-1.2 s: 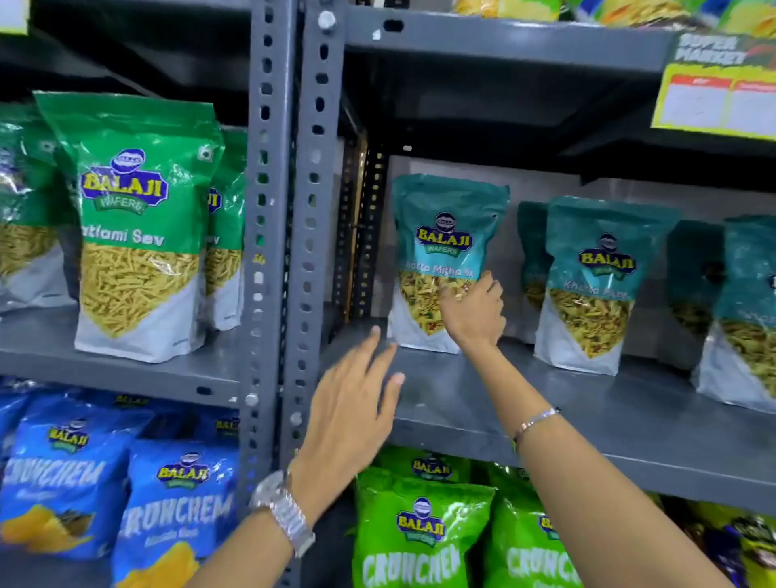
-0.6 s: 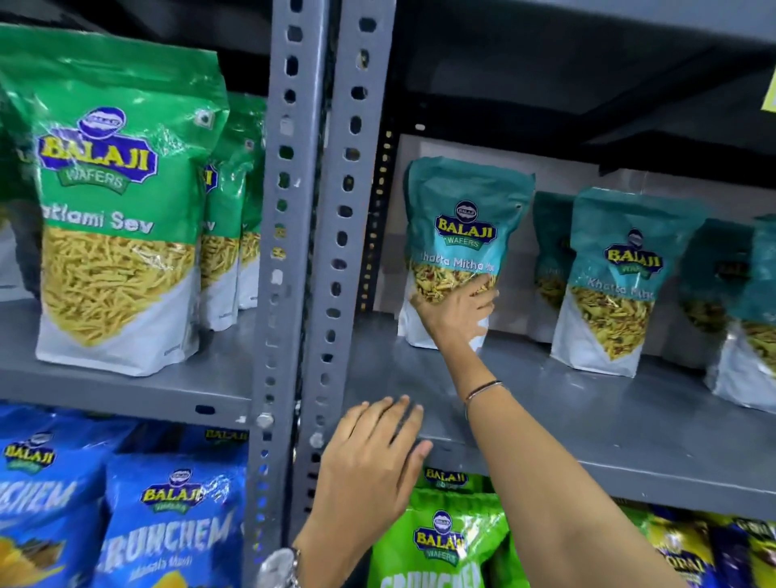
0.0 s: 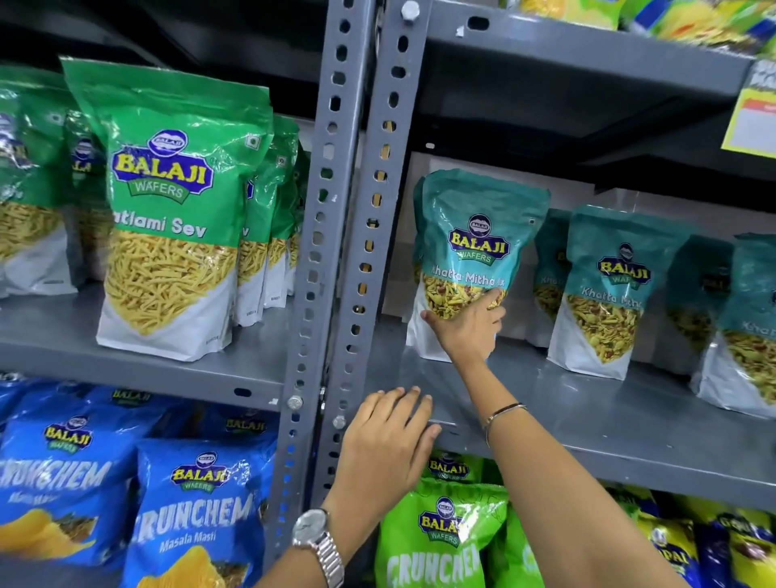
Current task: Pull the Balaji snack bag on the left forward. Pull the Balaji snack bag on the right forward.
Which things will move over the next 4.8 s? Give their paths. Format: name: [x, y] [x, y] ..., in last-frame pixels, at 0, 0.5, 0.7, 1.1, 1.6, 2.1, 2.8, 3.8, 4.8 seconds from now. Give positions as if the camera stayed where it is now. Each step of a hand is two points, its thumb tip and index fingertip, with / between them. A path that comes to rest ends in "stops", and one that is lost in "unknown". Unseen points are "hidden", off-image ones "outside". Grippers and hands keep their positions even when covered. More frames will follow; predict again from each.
teal Balaji Khatta Mitha snack bag: [472, 265] [493, 278] [499, 281] [506, 285] [503, 284] stops
teal Balaji Khatta Mitha snack bag: [612, 293] [612, 293] [612, 293] [612, 293] [612, 293] [612, 293] [612, 293] [624, 294] [718, 324]
left hand: [434, 424]/[426, 403] [430, 431]/[414, 408] [421, 442]/[408, 409] [422, 443]/[408, 409] [421, 441]/[408, 407] [475, 449]/[472, 410] [623, 469]/[603, 438] [624, 463]/[602, 437] [611, 470]/[599, 441]
right hand: [421, 311]/[498, 291] [430, 332]/[526, 308] [433, 340]/[535, 313] [437, 344]/[546, 317] [436, 344]/[546, 317] [523, 328]/[603, 316] [597, 327]/[655, 324] [584, 342]/[663, 324] [665, 397]/outside

